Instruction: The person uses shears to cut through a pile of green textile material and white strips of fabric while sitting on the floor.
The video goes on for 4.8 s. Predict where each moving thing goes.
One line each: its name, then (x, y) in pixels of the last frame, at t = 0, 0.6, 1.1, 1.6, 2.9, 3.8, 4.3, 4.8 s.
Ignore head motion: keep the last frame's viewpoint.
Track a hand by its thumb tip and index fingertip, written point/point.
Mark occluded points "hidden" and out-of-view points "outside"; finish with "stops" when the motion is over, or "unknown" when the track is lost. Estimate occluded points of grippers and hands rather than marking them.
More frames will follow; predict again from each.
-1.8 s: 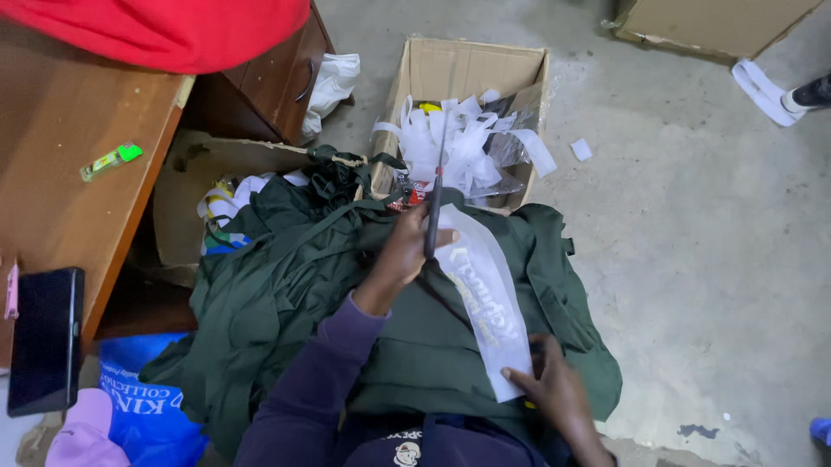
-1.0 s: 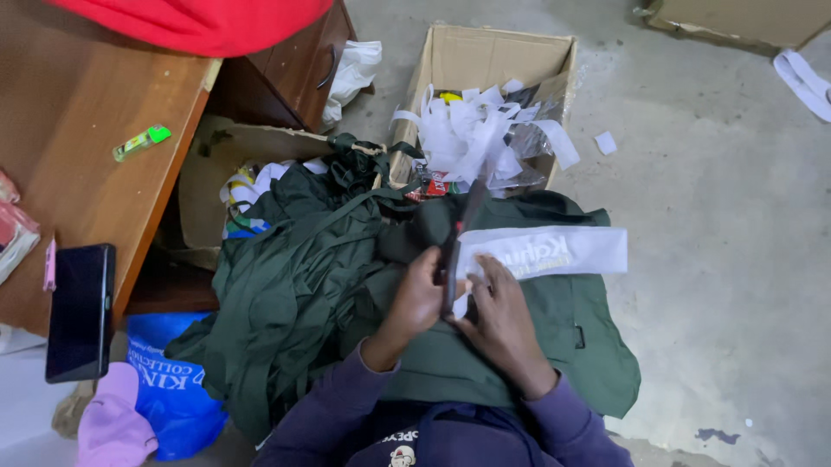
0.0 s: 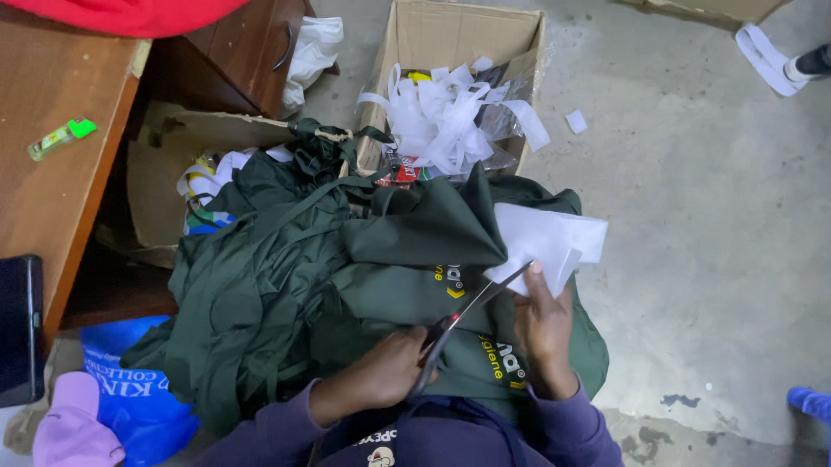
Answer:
large shears with black and red handles: (454, 318) (461, 312) (427, 337) (376, 346) (483, 248) (429, 228) (442, 228) (467, 173)
dark green apron: (435, 231) (428, 238) (450, 255) (456, 254) (419, 244) (397, 245) (420, 229) (422, 217)
white backing sheet: (545, 244) (537, 260) (529, 301) (536, 312) (534, 276) (608, 257) (482, 318) (463, 288)
left hand: (432, 376)/(423, 359) (421, 354)/(412, 343) (367, 356)/(371, 345) (339, 378)/(326, 375) (502, 283)/(494, 268) (460, 285)/(442, 269) (470, 279)/(454, 272) (496, 240)/(490, 225)
right hand: (537, 265)/(537, 239) (515, 290)/(500, 281) (521, 296)/(514, 293) (534, 313)/(538, 301) (507, 290)/(506, 281) (650, 244)/(656, 239) (454, 356)/(442, 343) (548, 282)/(564, 290)

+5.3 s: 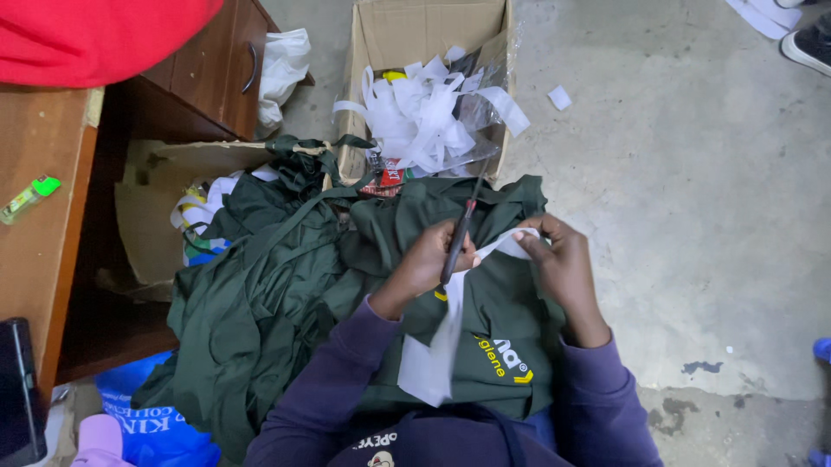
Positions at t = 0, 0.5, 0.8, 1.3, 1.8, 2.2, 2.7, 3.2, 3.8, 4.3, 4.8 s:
large shears with black and red handles: (470, 205) (398, 195) (387, 204) (451, 209) (464, 209) (398, 213) (326, 238) (439, 209) (442, 220) (454, 258) (403, 59)
dark green apron: (403, 227) (377, 230) (372, 232) (375, 225) (380, 226) (376, 230) (411, 216) (393, 219) (389, 224) (416, 230) (438, 238)
white backing sheet: (456, 288) (440, 286) (428, 287) (433, 290) (434, 294) (476, 307) (435, 273) (445, 285) (428, 298) (421, 320) (454, 202)
left hand: (478, 259)/(467, 243) (460, 253)/(445, 241) (442, 245)/(424, 238) (447, 245)/(433, 238) (445, 243)/(432, 242) (455, 279)/(444, 256) (410, 296)/(387, 272) (430, 257)/(414, 249) (431, 268)/(418, 261) (440, 322)/(436, 298) (437, 123)/(424, 110)
right hand: (516, 235)/(516, 230) (449, 253)/(457, 210) (450, 256)/(454, 219) (447, 250)/(450, 230) (450, 251)/(453, 235) (469, 246)/(469, 226) (464, 229)/(467, 222) (459, 234)/(464, 230) (434, 270)/(437, 257) (456, 322)/(480, 315) (460, 292)/(462, 284)

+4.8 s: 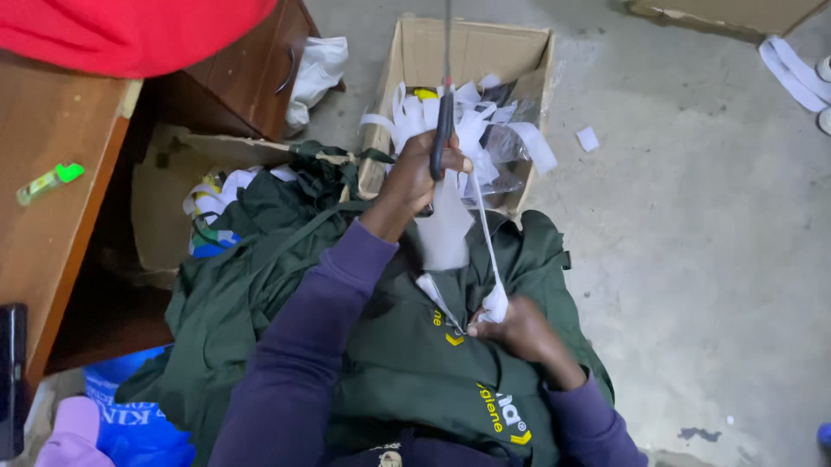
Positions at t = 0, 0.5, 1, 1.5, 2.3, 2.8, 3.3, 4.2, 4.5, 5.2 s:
large shears with black and red handles: (448, 91) (464, 171) (477, 342) (451, 269) (469, 369) (450, 383) (460, 332) (436, 324) (384, 255) (200, 335)
dark green apron: (454, 272) (473, 261) (437, 240) (416, 244) (430, 228) (426, 228) (417, 230) (405, 234) (421, 230) (282, 296)
white backing sheet: (478, 240) (543, 283) (530, 299) (482, 331) (529, 297) (529, 303) (496, 330) (457, 323) (455, 321) (493, 331)
left hand: (473, 159)/(462, 144) (472, 231)/(461, 224) (477, 413)/(474, 413) (490, 335)/(470, 326) (451, 436)/(447, 442) (428, 450)/(418, 448) (452, 396)/(441, 380) (443, 389)/(441, 403) (400, 291)/(398, 288) (165, 388)/(169, 358)
right hand: (470, 332)/(473, 323) (541, 322)/(555, 307) (557, 306)/(562, 301) (513, 400)/(511, 354) (551, 278)/(519, 272) (557, 282)/(524, 251) (510, 309)/(481, 299) (460, 305)/(438, 275) (455, 288)/(439, 284) (495, 304)/(468, 316)

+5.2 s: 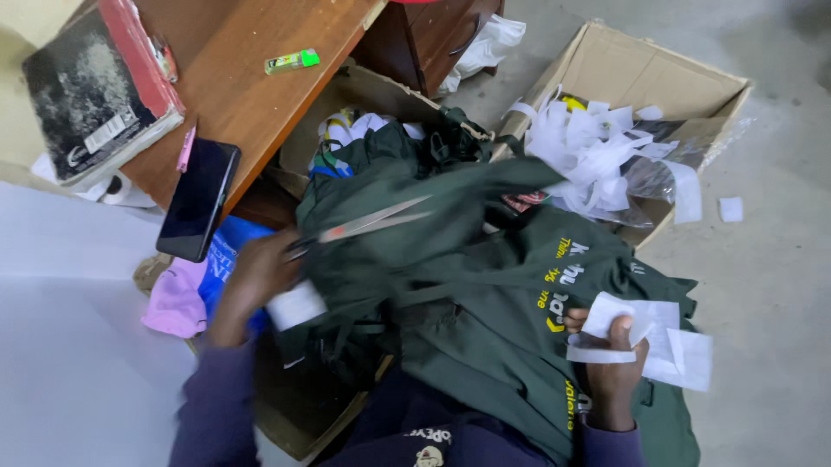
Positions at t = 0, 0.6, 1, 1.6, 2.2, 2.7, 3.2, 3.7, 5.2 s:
large shears with black and red handles: (338, 233) (308, 247) (415, 223) (621, 296) (591, 258) (748, 437) (522, 168) (553, 231) (617, 309)
dark green apron: (396, 233) (345, 250) (349, 240) stops
white backing sheet: (639, 335) (646, 258) (641, 176) hidden hidden hidden hidden hidden hidden
dark green apron with logo: (519, 292) (519, 292) (519, 292) (577, 312) (657, 370) (787, 406) (590, 309) (586, 301) (571, 287)
white backing sheet: hidden hidden hidden hidden (611, 379) (607, 349) (605, 328) (620, 328) (591, 349)
left hand: (298, 263)/(310, 240) (279, 290)/(253, 286) (390, 258)/(376, 249) (605, 361)/(580, 327) (580, 360)/(584, 327) outside (498, 213)/(485, 202) (546, 281)/(524, 258) (574, 331)/(576, 298)
right hand: (627, 317)/(584, 318) (647, 233)/(644, 224) (711, 137)/(698, 86) (610, 350)/(614, 363) (641, 371)/(612, 353) (658, 385)/(647, 357) (693, 352)/(724, 342) (721, 364)/(752, 364) (586, 351)/(596, 363)

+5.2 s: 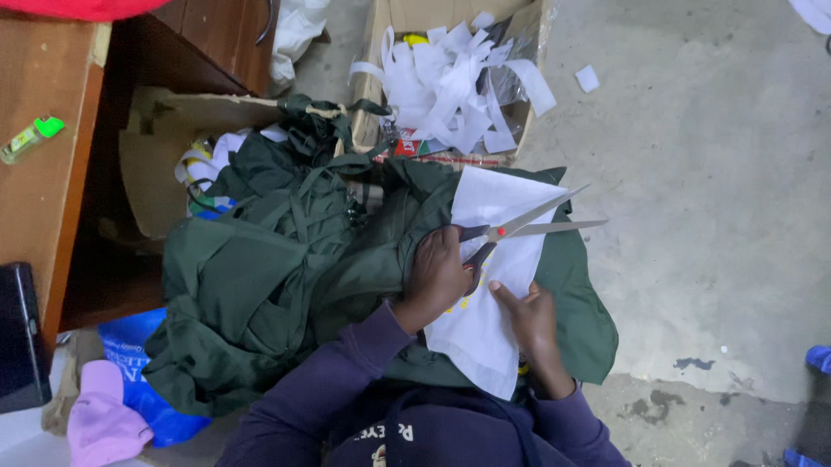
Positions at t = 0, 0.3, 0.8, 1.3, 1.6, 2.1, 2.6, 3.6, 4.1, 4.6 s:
large shears with black and red handles: (500, 232) (511, 239) (520, 246) (523, 238) (452, 193) (448, 227) (423, 248) (427, 347) (436, 302) (435, 304)
dark green apron with logo: (396, 259) (395, 254) (404, 252) (394, 240) (400, 231) (388, 241) (381, 265) (399, 241) (383, 256) (386, 248)
white backing sheet: (493, 279) (506, 283) (518, 298) (497, 256) (483, 259) (482, 257) (474, 262) (478, 209) (462, 232) (472, 231)
white backing strip: hidden hidden hidden outside (592, 83) (404, 91) stops
left hand: (474, 270)/(462, 240) (485, 275)/(472, 242) (490, 280)/(477, 247) (491, 274)/(480, 240) (476, 243)/(464, 240) (428, 274)/(426, 270) (438, 316)/(426, 306) (412, 412)/(405, 405) (424, 357)/(411, 340) (419, 362)/(407, 352)
right hand: (489, 283)/(505, 288) (496, 281)/(509, 286) (541, 301)/(552, 302) (725, 243)/(719, 246) (588, 107)/(602, 110) (533, 148)/(529, 149) (472, 337)/(463, 314) (498, 216)/(483, 202) (473, 269)/(456, 254) (475, 284)/(471, 270)

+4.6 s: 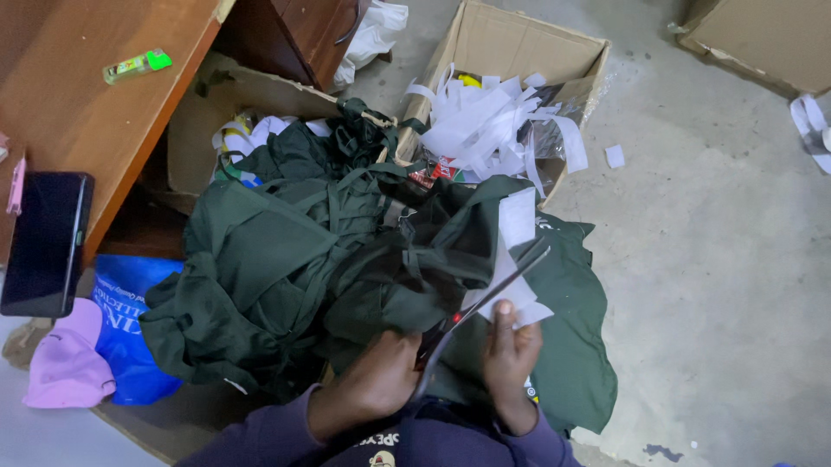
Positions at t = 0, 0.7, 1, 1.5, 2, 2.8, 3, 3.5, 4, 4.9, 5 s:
large shears with black and red handles: (457, 318) (399, 147) (438, 183) (400, 162) (393, 168) (492, 234) (431, 208) (499, 223) (441, 127) (466, 295) (447, 280)
dark green apron with logo: (428, 253) (417, 237) (414, 226) (412, 222) (431, 187) (442, 241) (462, 263) (441, 273) (464, 245) (447, 263) (450, 265)
white backing sheet: (513, 257) (492, 178) (446, 177) (440, 192) (463, 205) (492, 314) (511, 304) (486, 316) (511, 270) (516, 282) (514, 289)
left hand: (430, 369)/(420, 357) (417, 195)/(398, 170) (464, 197)/(455, 192) (402, 175)/(385, 171) (409, 207)/(421, 192) (478, 284)/(460, 269) (452, 266)/(441, 252) (487, 263)/(463, 245) (457, 170)/(450, 164) (462, 353)/(457, 338) (448, 338)/(442, 328)
right hand: (506, 305)/(503, 293) (460, 272)/(460, 246) (465, 272)/(464, 246) (458, 277)/(460, 249) (506, 246)/(492, 246) (495, 255)/(500, 254) (543, 258)/(543, 265) (487, 266)/(505, 230) (536, 247)/(564, 220) (488, 338)/(486, 337) (491, 338)/(484, 325)

